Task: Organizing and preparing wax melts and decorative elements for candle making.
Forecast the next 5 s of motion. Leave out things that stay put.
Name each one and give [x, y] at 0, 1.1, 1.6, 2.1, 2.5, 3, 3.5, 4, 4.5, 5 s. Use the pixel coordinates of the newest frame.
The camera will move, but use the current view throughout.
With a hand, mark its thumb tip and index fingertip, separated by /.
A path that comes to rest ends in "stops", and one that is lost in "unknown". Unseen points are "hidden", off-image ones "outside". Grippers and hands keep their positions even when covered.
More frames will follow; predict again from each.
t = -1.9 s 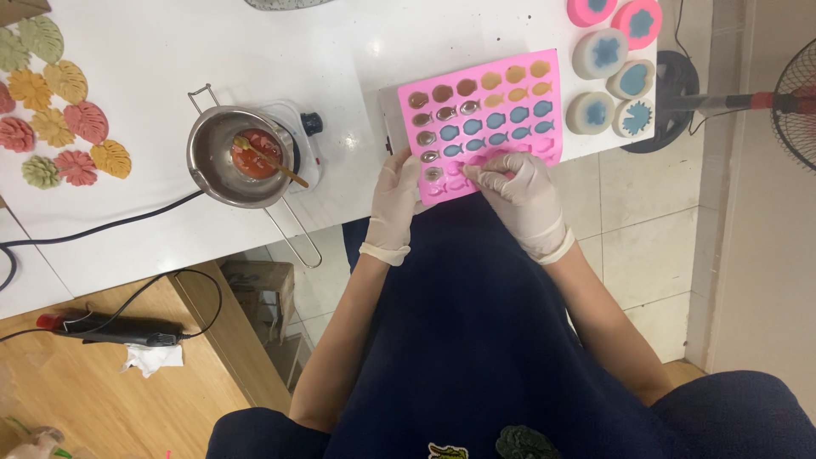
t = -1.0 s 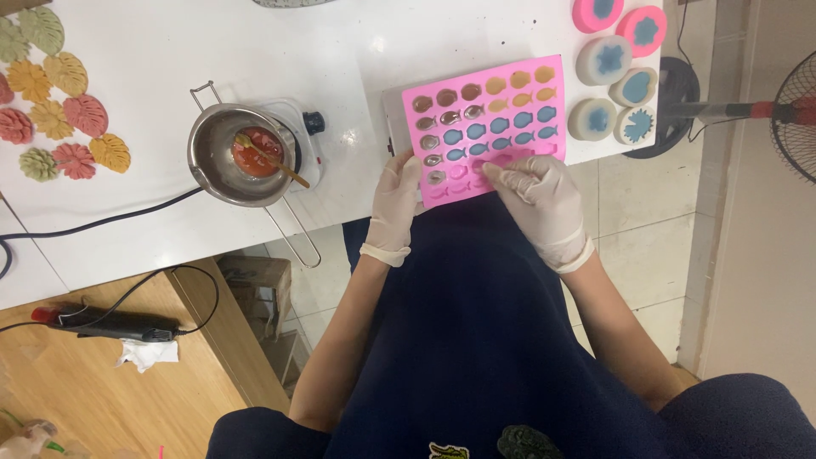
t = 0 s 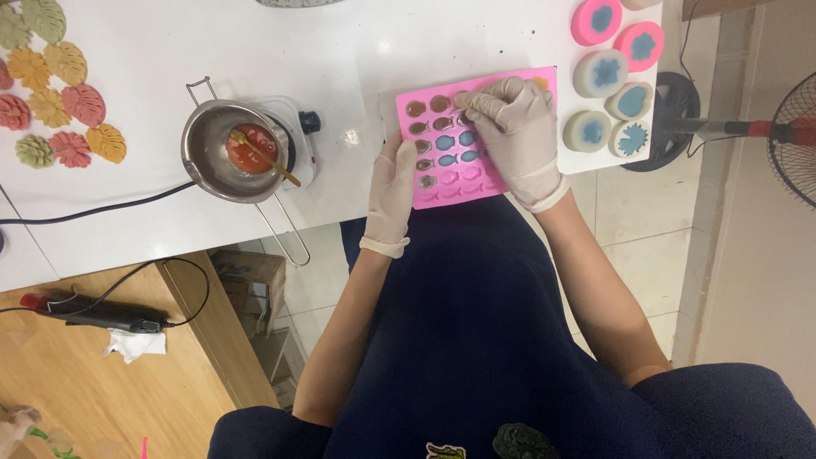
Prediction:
small thin scraping tool: hidden hidden hidden hidden hidden [496, 84] [507, 105] [502, 103] [497, 100] [492, 98]
right hand: [468, 114]/[458, 96] [468, 112]/[457, 99] [472, 108]/[466, 101] [474, 108]/[467, 100] [475, 107]/[465, 97] [511, 85]/[500, 69] [521, 104]/[513, 86] [494, 103]/[488, 95] [491, 106]/[484, 97] [505, 101]/[496, 87]

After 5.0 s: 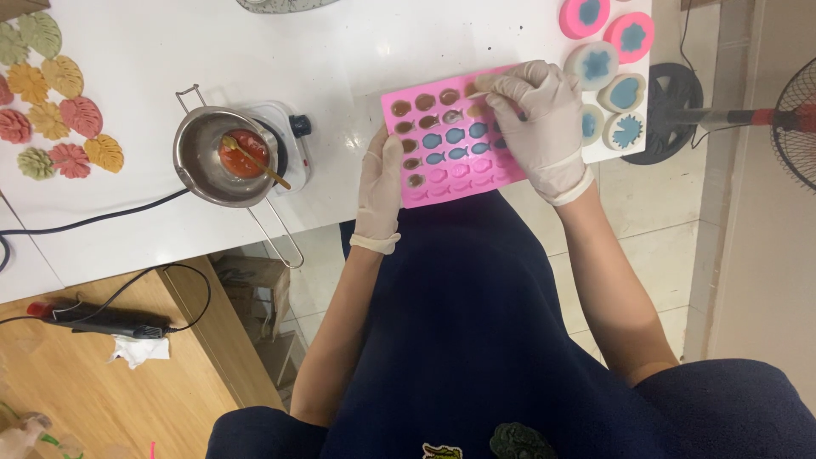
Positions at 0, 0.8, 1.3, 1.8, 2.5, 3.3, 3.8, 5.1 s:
small thin scraping tool: [477, 96] [467, 114] [467, 114] [469, 112] [448, 121] [420, 139] [417, 131] [417, 132]
right hand: [490, 98]/[480, 84] [476, 124]/[479, 111] [476, 126]/[485, 117] [479, 122]/[484, 115] [457, 130]/[464, 124] [427, 151]/[427, 137] [428, 143]/[427, 130] [428, 143]/[427, 133]

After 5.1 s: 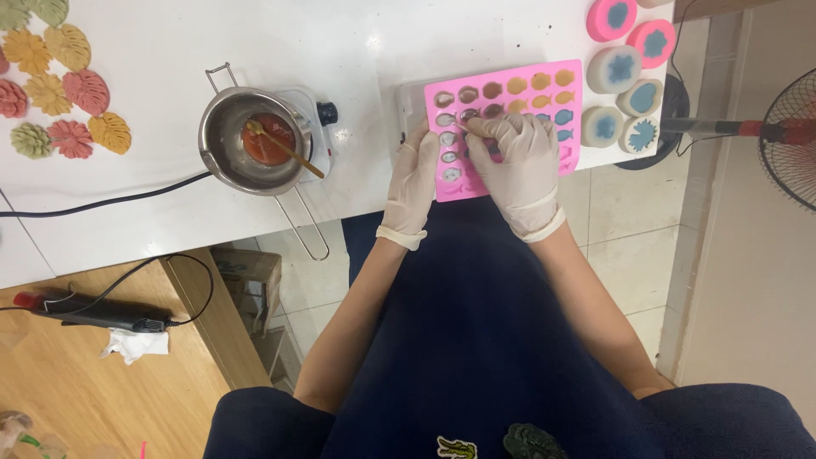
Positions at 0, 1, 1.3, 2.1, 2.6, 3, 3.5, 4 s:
small thin scraping tool: [462, 126] [464, 124] [463, 124] [463, 123] [460, 129] [511, 119] [522, 145] [496, 116]
left hand: [436, 135]/[443, 116] [435, 136]/[441, 113] [435, 136]/[444, 113] [435, 137]/[442, 116] [434, 137]/[443, 114] [436, 137]/[445, 118] [435, 149]/[438, 138] [437, 154]/[440, 140]
right hand: [471, 138]/[473, 127] [469, 135]/[475, 132] [470, 135]/[476, 132] [471, 138]/[477, 134] [469, 142]/[475, 137] [520, 132]/[527, 120] [529, 155]/[538, 141] [499, 127]/[507, 117]

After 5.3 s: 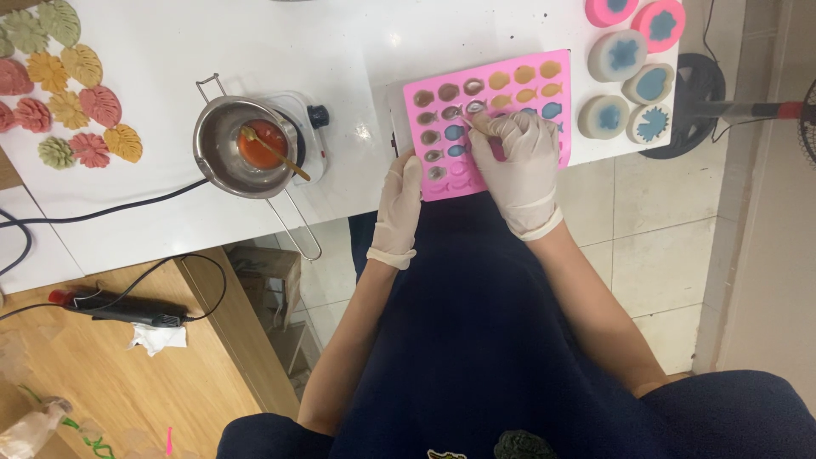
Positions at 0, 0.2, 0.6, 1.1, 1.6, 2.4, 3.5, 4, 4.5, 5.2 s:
pink silicone fish mold tray: [488, 124] [487, 124] [487, 124] [486, 124] [487, 124] [477, 131] [479, 125] [497, 129] [540, 214] [540, 214]
small thin scraping tool: [465, 121] [466, 119] [465, 119] [463, 119] [463, 123] [466, 135] hidden [578, 167] [695, 155] hidden
left hand: [415, 160]/[424, 149] [414, 161]/[423, 150] [414, 162]/[422, 149] [415, 162]/[423, 149] [415, 161]/[423, 148] [394, 171]/[405, 158] [411, 167]/[416, 159] [427, 183]/[403, 159] [577, 454]/[571, 395] [719, 351]/[682, 347]
right hand: [473, 133]/[480, 125] [473, 134]/[477, 123] [472, 134]/[476, 120] [470, 134]/[474, 121] [470, 134]/[475, 122] [475, 143]/[476, 130] [475, 187]/[472, 172] [583, 177]/[597, 167] [698, 167]/[717, 154] [520, 36]/[518, 25]

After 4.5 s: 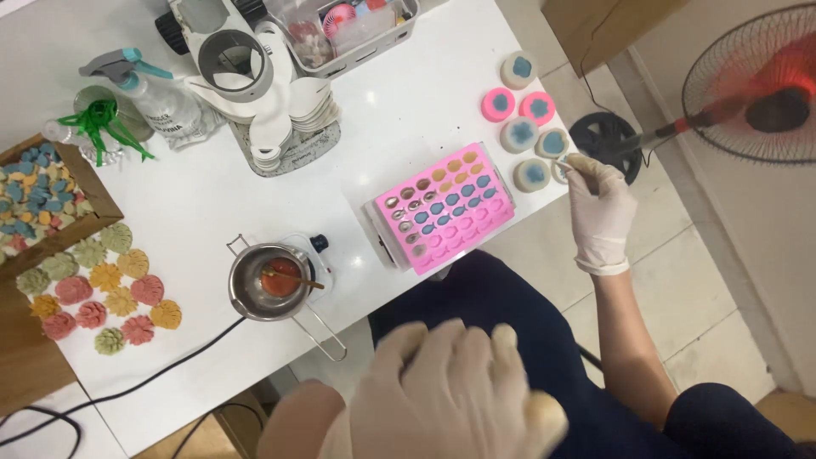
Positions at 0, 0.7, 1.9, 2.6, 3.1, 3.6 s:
pink silicone fish mold tray: [445, 208] [445, 208] [389, 214] [390, 216] [396, 215] [401, 220]
small thin scraping tool: [560, 163] hidden [395, 139] [405, 139] stops
left hand: [516, 363]/[487, 313] [611, 273]/[590, 282] [408, 231]/[403, 231] [410, 232]/[401, 234] [345, 278]/[332, 275] [340, 243]/[342, 237]
right hand: [569, 170]/[577, 158] [432, 135]/[429, 130] [400, 138]/[399, 133] [429, 141]/[421, 153] [440, 163]/[434, 172] [447, 178]/[443, 180]

